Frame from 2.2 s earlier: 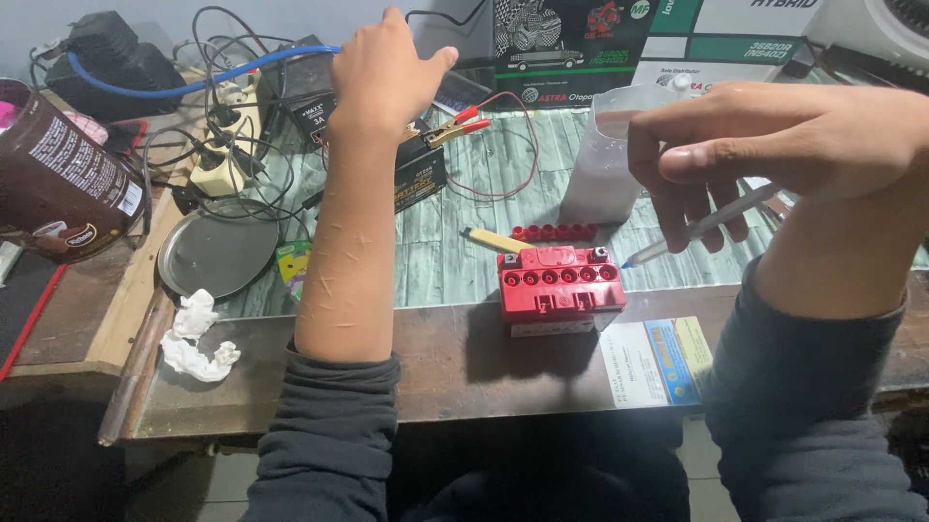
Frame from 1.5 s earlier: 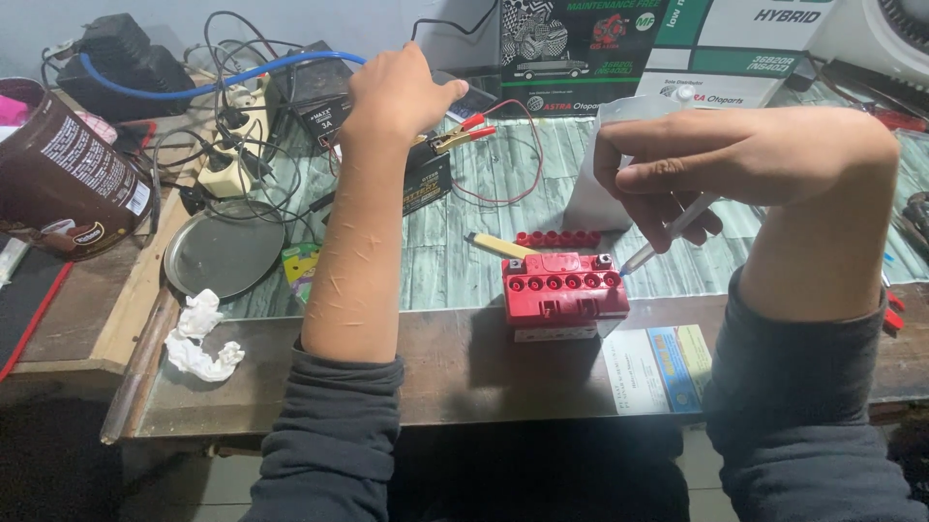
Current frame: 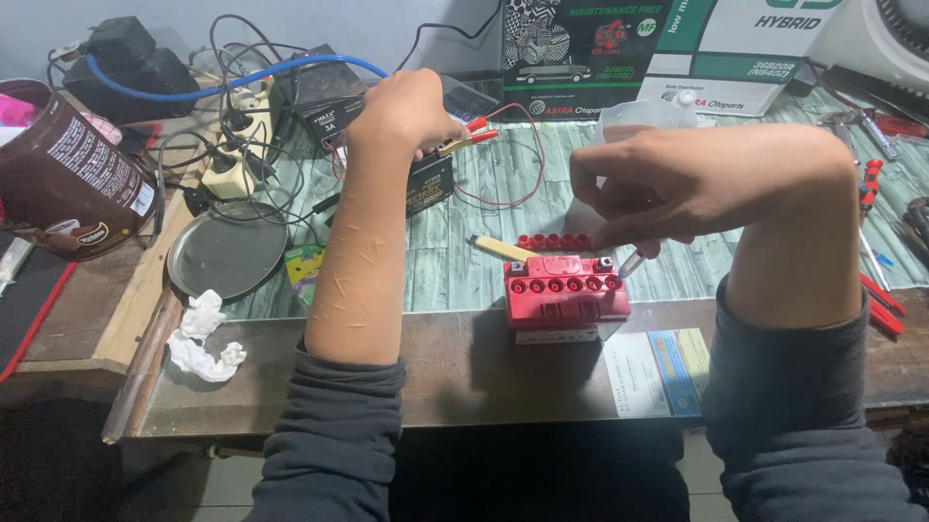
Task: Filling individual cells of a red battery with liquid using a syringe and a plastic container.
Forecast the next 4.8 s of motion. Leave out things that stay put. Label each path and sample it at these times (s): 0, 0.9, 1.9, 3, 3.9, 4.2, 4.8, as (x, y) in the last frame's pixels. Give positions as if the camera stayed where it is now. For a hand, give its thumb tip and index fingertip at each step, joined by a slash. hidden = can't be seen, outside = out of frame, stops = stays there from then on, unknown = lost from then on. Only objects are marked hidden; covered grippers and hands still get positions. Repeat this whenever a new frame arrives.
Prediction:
clear plastic syringe with blue needle hub: (642, 252) (637, 254) (635, 245) (655, 223) (681, 84) (687, 79) (661, 125)
left hand: (473, 137)/(430, 136) (464, 141)/(429, 137) (458, 143)/(429, 139) (460, 144)/(428, 136) (644, 133)/(625, 106) (644, 140)/(631, 113) (637, 175)/(650, 138)
right hand: (589, 240)/(635, 216) (585, 247)/(626, 223) (575, 240)/(616, 201) (592, 213)/(660, 161) (673, 72)/(683, 63) (689, 71)/(693, 64) (651, 105)/(662, 110)

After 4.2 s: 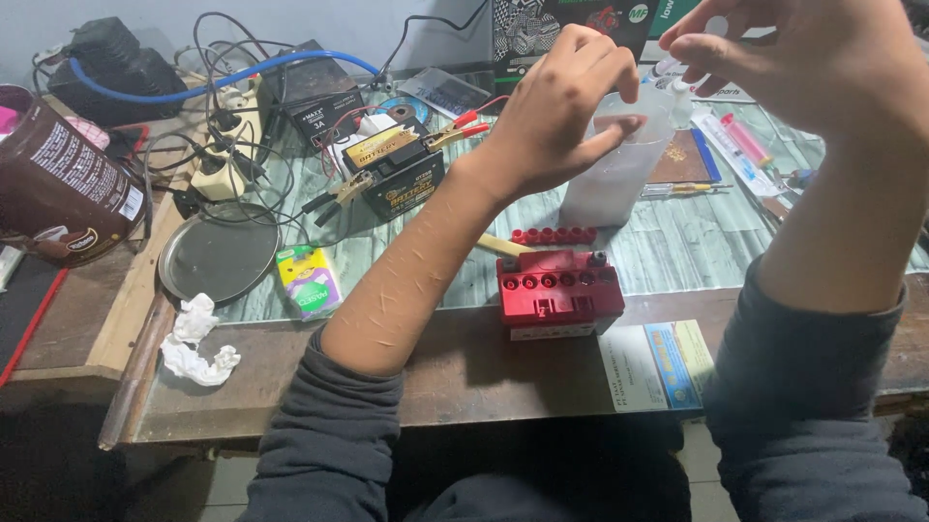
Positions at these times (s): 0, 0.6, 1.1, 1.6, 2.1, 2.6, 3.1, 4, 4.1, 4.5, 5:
clear plastic syringe with blue needle hub: (679, 61) (654, 110) (650, 111) (647, 122) (643, 122) (644, 116) stops
left hand: (636, 125)/(622, 98) (631, 162)/(643, 123) (628, 166)/(646, 122) (629, 176)/(661, 143) (629, 172)/(646, 142) (629, 163)/(637, 132) (628, 163)/(643, 133) (623, 172)/(637, 134) (626, 171)/(634, 135) stops
right hand: (681, 53)/(686, 45) (644, 89)/(655, 93) (644, 102)/(670, 103) (677, 117)/(656, 114) (685, 119)/(689, 130) (679, 100)/(675, 110) (670, 100)/(666, 100) (676, 93)/(670, 96) (676, 93)/(670, 96) (682, 83)/(675, 86) (674, 70)/(681, 75)

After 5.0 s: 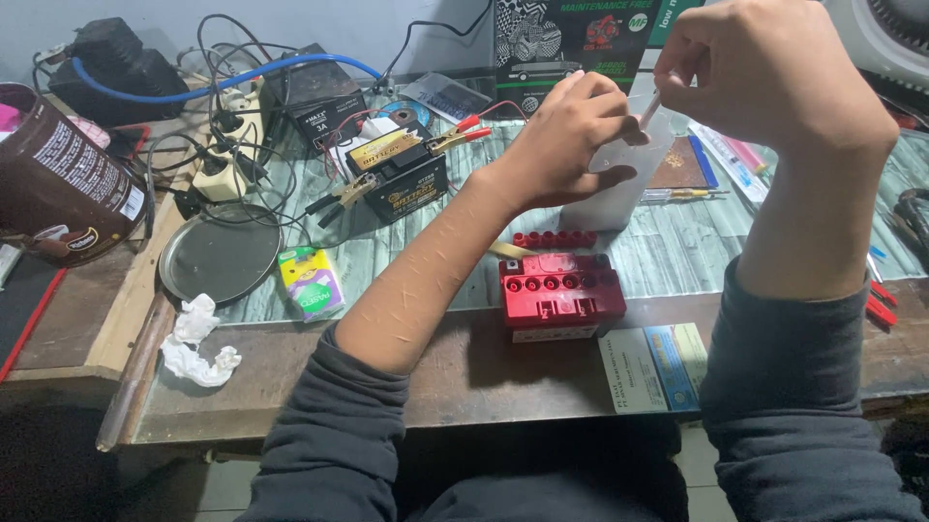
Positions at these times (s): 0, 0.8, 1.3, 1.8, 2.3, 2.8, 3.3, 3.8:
clear plastic syringe with blue needle hub: (644, 117) (624, 58) (622, 64) (637, 184) (644, 198) (620, 205) (586, 226) (588, 222)
left hand: (633, 173)/(638, 142) (633, 69)/(611, 44) (623, 68)/(595, 30) (434, 19)/(409, 42) (447, 73)/(430, 68) (446, 76)/(428, 69) stops
right hand: (675, 78)/(681, 84) outside/(690, 0) (656, 21)/(574, 35) (707, 99)/(652, 232) (715, 137)/(658, 225) (669, 149)/(628, 238) (604, 185)/(601, 248) (603, 186)/(603, 241)

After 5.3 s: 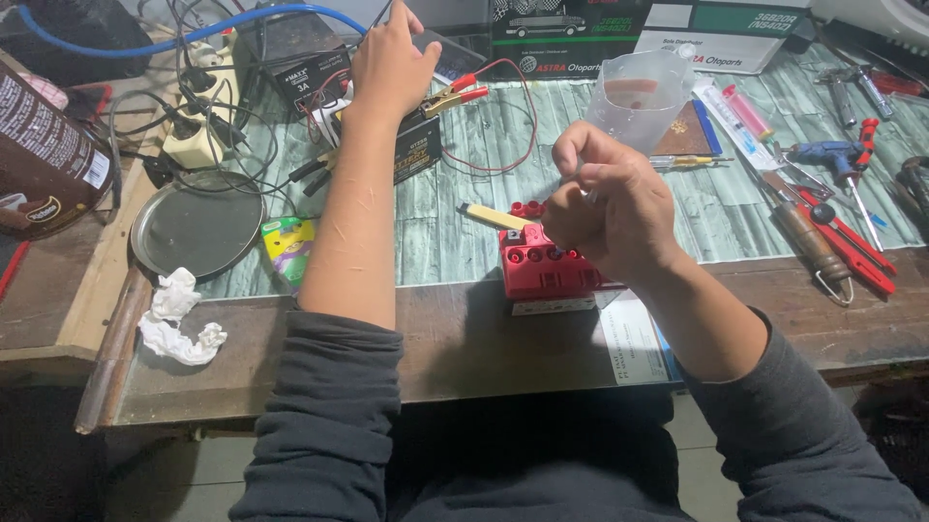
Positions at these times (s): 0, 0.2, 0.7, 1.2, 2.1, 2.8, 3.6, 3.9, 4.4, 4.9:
clear plastic syringe with blue needle hub: (584, 188) (583, 189) (661, 165) outside (656, 56) (660, 69) (659, 66) (642, 90) (626, 68) (620, 73)
left hand: (434, 43)/(417, 32) (433, 44)/(416, 35) (432, 43)/(416, 35) (458, 2)/(454, 2) (638, 101)/(667, 48) (635, 132)/(671, 64) (638, 131)/(657, 79) (636, 89)/(633, 60) (644, 87)/(631, 54) (644, 84)/(631, 90)
right hand: (582, 170)/(574, 178) (582, 177)/(580, 177) (756, 120)/(700, 160) outside (648, 8)/(685, 23) (674, 26)/(698, 52) (658, 54)/(679, 57) (660, 66)/(669, 59) (626, 58)/(632, 61) (621, 70)/(631, 64)

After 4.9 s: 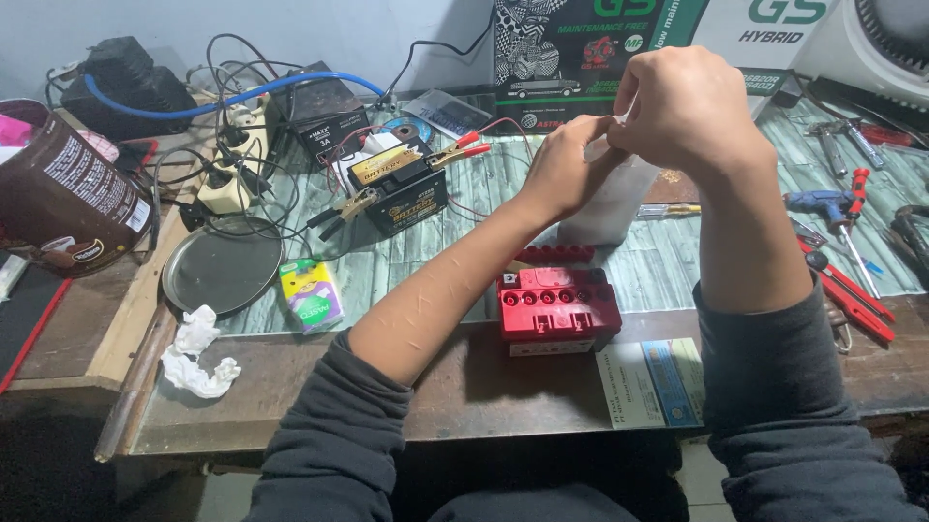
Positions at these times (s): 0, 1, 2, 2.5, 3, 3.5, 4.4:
left hand: (636, 141)/(627, 145) (632, 140)/(635, 130) (630, 136)/(635, 131) (632, 142)/(640, 138) (631, 142)/(637, 122) (632, 143)/(629, 147) (633, 139)/(621, 160)
right hand: (616, 128)/(625, 123) (625, 132)/(627, 113) (633, 105)/(636, 108) (622, 114)/(635, 102) (633, 116)/(636, 104) (634, 109)/(640, 102) (634, 111)/(644, 97)

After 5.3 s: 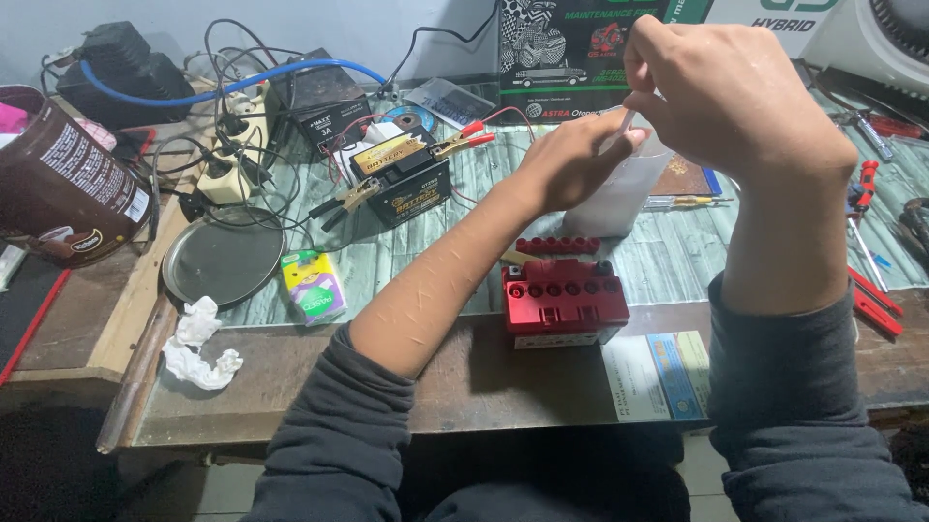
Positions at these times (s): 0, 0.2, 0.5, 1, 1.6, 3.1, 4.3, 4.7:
clear plastic syringe with blue needle hub: (624, 126) (625, 125) (625, 125) (626, 125) (626, 125) (597, 70) (615, 40) (656, 39)
left hand: (640, 129)/(648, 116) (640, 128)/(651, 121) (640, 128)/(648, 125) (638, 129)/(648, 123) (638, 130)/(641, 138) (611, 58)/(631, 93) (587, 18)/outside outside
right hand: (640, 98)/(657, 81) (645, 95)/(657, 80) (644, 93)/(659, 77) (645, 93)/(661, 77) (649, 87)/(664, 71) (674, 31)/(702, 53) outside/(586, 20) outside/(644, 35)

